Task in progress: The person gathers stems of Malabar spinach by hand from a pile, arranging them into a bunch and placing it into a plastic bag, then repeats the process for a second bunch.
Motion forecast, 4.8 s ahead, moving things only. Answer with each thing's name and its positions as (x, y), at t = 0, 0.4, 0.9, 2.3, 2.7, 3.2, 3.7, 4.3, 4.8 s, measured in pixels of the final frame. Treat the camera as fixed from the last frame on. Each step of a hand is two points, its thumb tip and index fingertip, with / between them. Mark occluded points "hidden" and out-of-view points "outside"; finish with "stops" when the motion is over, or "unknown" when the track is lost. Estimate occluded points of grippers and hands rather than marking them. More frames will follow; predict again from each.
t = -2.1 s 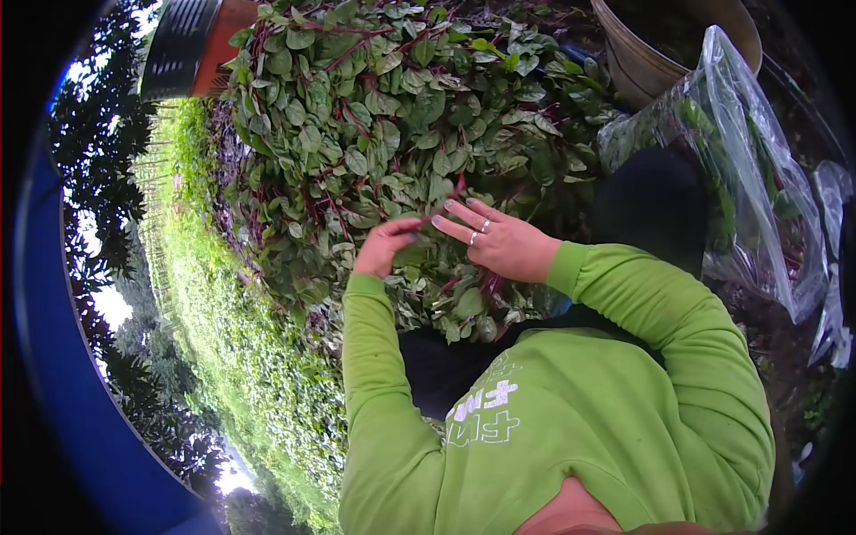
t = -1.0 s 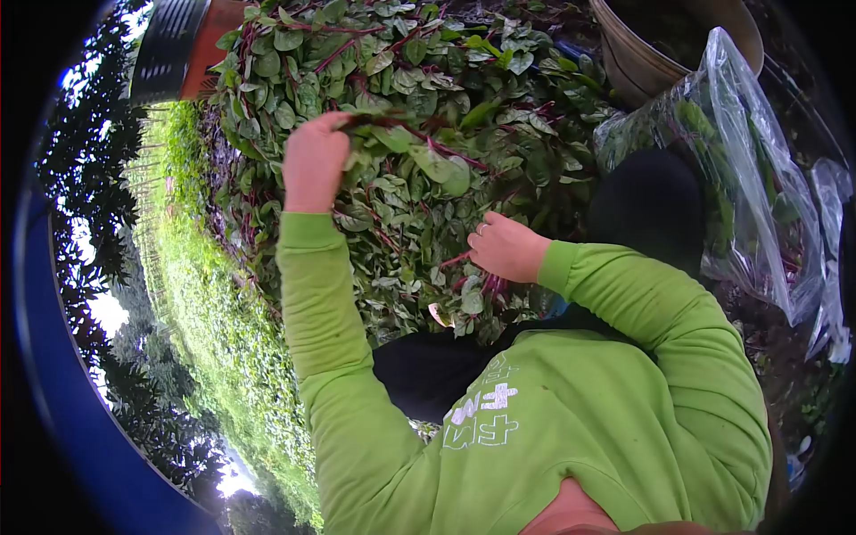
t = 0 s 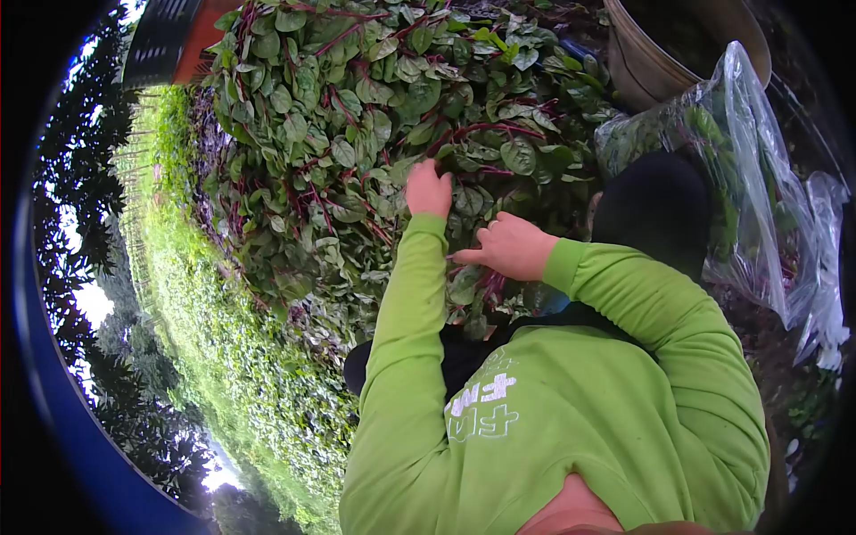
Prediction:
bunch of Malabar spinach: (495, 274) (491, 278) (503, 272) (496, 267) (482, 261) (494, 266) (496, 262) (493, 259) (478, 262)
left hand: (443, 176)/(433, 162) (431, 197)/(429, 185) (474, 246)/(481, 246) (465, 240)/(441, 238) (490, 213)/(485, 219) (370, 245)/(351, 239) (471, 229)/(479, 220) (434, 170)/(437, 156) (415, 240)/(418, 230)
right hand: (489, 258)/(479, 254) (487, 259)/(483, 255) (507, 253)/(501, 244) (496, 245)/(486, 236) (512, 243)/(499, 229) (503, 255)/(496, 250) (499, 250)/(496, 243) (496, 244)/(494, 235) (492, 249)/(482, 239)

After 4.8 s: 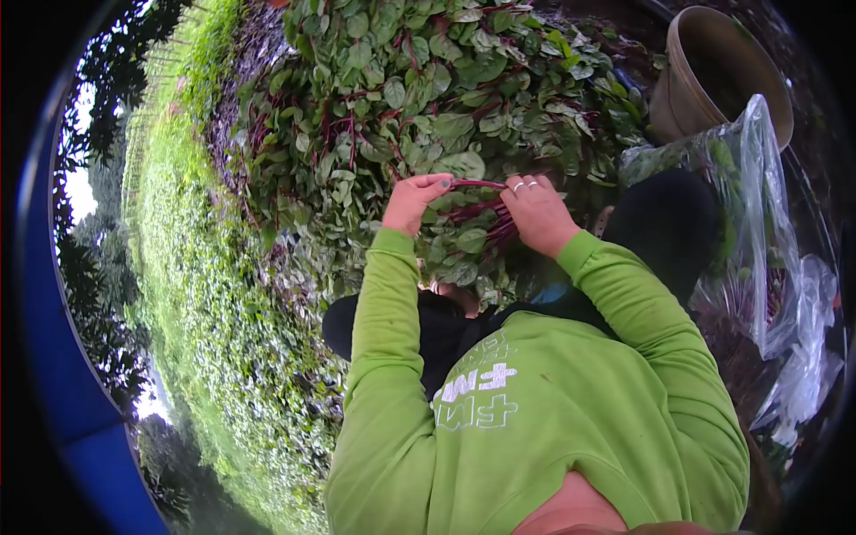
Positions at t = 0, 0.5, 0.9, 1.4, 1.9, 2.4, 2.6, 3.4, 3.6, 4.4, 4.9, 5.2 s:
bunch of Malabar spinach: (500, 218) (496, 229) (498, 239) (496, 246) (498, 240) (502, 232) (507, 222) (496, 181) (496, 179) (496, 188) (505, 190) (501, 194)
left hand: (446, 181)/(450, 176) (414, 220)/(406, 203) (422, 237)/(427, 230) (463, 217)/(466, 234) (405, 213)/(379, 204) (508, 249)/(493, 220) (504, 234)/(494, 204) (483, 134)/(494, 133) (490, 129)/(501, 129) (435, 138)/(434, 126) (497, 150)/(509, 137) (470, 140)/(474, 133)
right hand: (517, 209)/(510, 197) (518, 219)/(506, 206) (514, 230)/(505, 219) (506, 234)/(502, 228) (515, 234)/(508, 223) (516, 235)/(502, 214) (516, 228)/(496, 191) (506, 167)/(502, 161) (509, 172)/(506, 167) (512, 180)/(508, 171) (515, 180)/(512, 174) (515, 185)/(511, 180)

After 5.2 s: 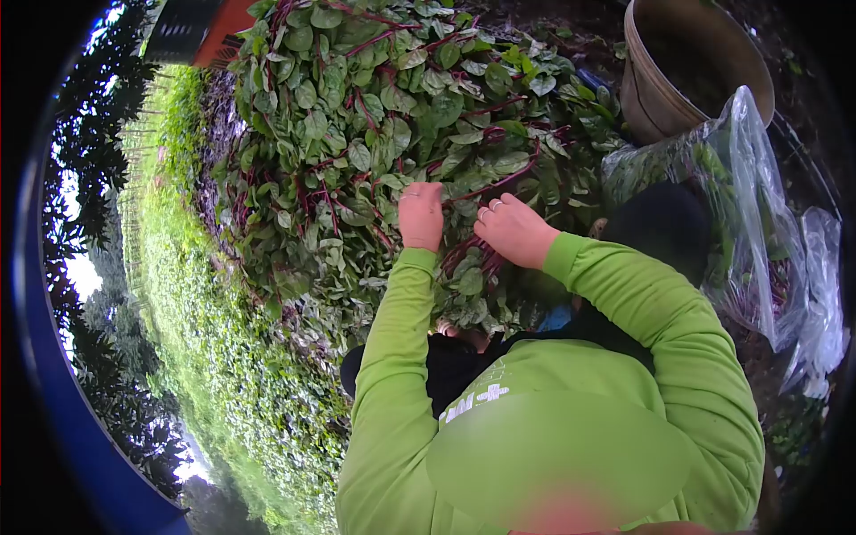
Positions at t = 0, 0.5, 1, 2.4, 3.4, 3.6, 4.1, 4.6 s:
bunch of Malabar spinach: (483, 249) (492, 260) (496, 269) (487, 286) (484, 263) (482, 263) (485, 256) (481, 266)
left hand: (442, 195)/(445, 187) (475, 215)/(478, 208) (483, 244)/(479, 229) (448, 278)/(450, 272) (452, 189)/(451, 175) (449, 195)/(455, 184) (458, 206)/(444, 178) (465, 196)/(460, 177)
right hand: (494, 236)/(490, 231) (511, 247)/(505, 241) (507, 263)/(503, 253) (500, 275)/(494, 269) (499, 255)/(492, 247) (494, 253)/(487, 244) (493, 241)/(485, 228) (498, 261)/(477, 241)

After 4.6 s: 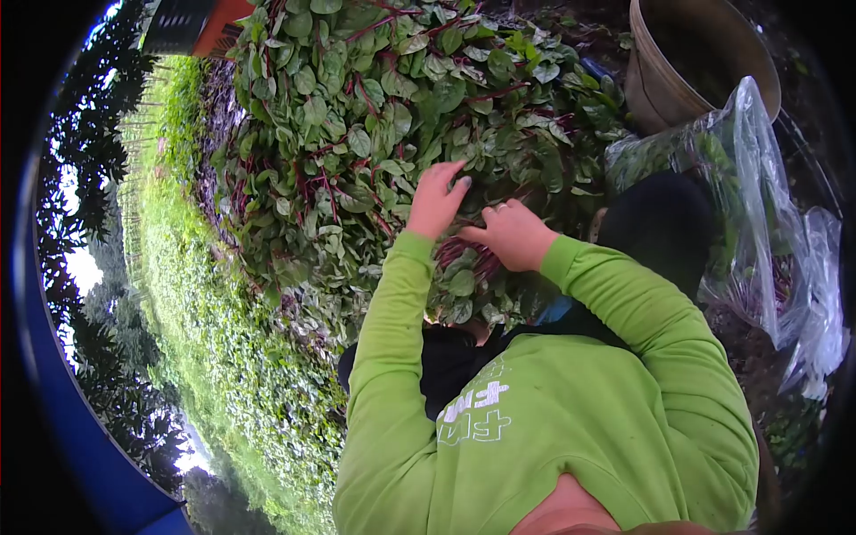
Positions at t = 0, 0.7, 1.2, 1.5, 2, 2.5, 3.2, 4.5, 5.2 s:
bunch of Malabar spinach: (481, 253) (483, 242) (483, 253) (487, 262) (494, 289) (476, 289) (466, 287) (478, 299) (495, 308)
left hand: (466, 181)/(461, 162) (459, 164)/(466, 154) (452, 221)/(464, 223) (470, 238)/(476, 240) (486, 231)/(496, 237) (391, 234)/(385, 226) (331, 319)/(330, 322) (404, 239)/(408, 238) (411, 279)/(409, 276)
right hand: (499, 248)/(477, 227) (498, 236)/(486, 222) (489, 238)/(464, 224) (493, 245)/(467, 232) (490, 283)/(479, 280) (487, 274)/(470, 267) (486, 268)/(464, 262) (481, 284)/(469, 275) (513, 290)/(482, 283)

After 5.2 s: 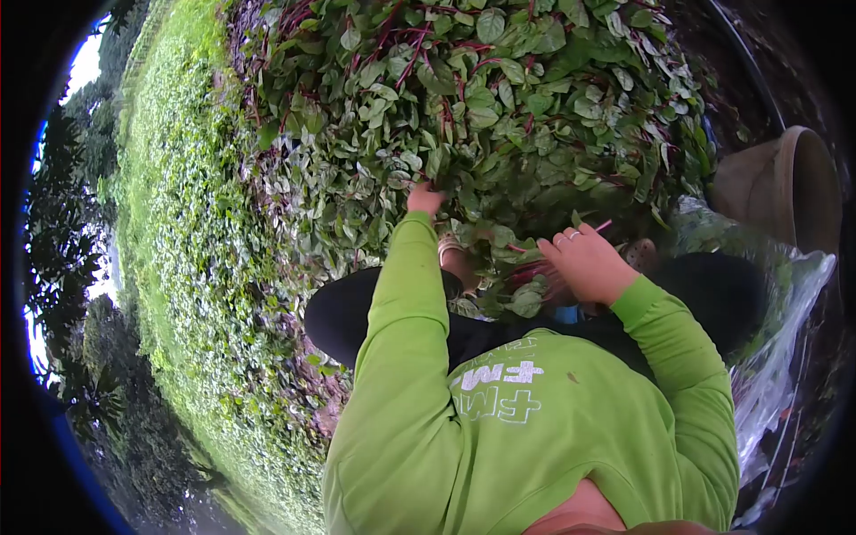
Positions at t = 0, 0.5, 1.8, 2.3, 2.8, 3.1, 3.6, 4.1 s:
bunch of Malabar spinach: (543, 274) (537, 269) (545, 245) (546, 260) (539, 260) (539, 255) (542, 267) (574, 254)
left hand: (435, 191)/(432, 186) (439, 102)/(446, 94) (524, 217)/(532, 208) (445, 161)/(438, 156) (367, 157)/(356, 149) (452, 140)/(443, 136) (493, 149)/(496, 137) (587, 221)/(566, 176)
right hand: (570, 267)/(545, 242) (555, 268)/(548, 257) (568, 240)/(557, 212) (565, 253)/(554, 238) (562, 254)/(553, 240) (563, 251)/(553, 237) (557, 257)/(551, 249) (574, 262)/(578, 245)

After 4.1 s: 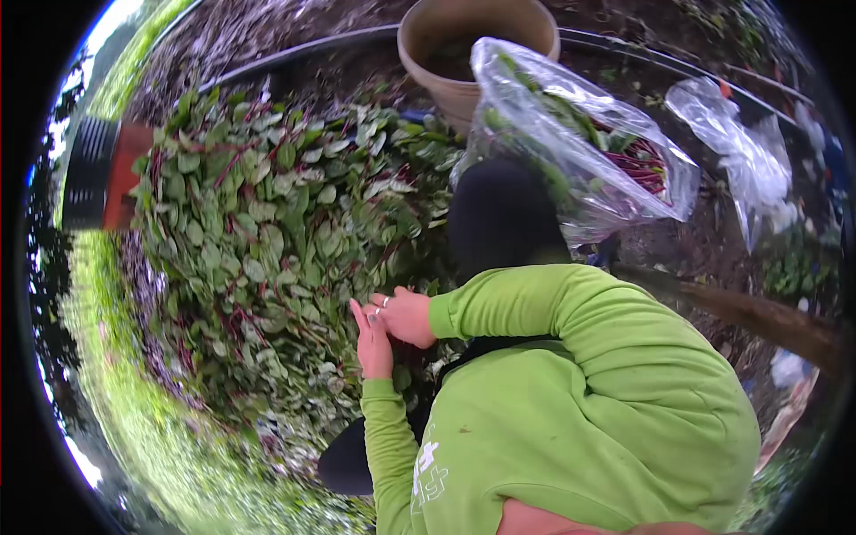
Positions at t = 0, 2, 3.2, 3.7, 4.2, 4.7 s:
bunch of Malabar spinach: (399, 328) outside (489, 122) (543, 162) (525, 144) (526, 155)
clear plastic bag of greens: (575, 144) (575, 144) (547, 194) (529, 209) (532, 205) (540, 197)
left hand: (372, 311)/(350, 300) (582, 218)/(571, 198) (448, 134)/(449, 120) (430, 146)/(444, 113) (454, 168)/(463, 135) (416, 167)/(426, 138)
right hand: (403, 331)/(392, 322) outside (588, 193)/(574, 156) (638, 231)/(634, 186) (592, 232)/(611, 182) (624, 224)/(619, 180)

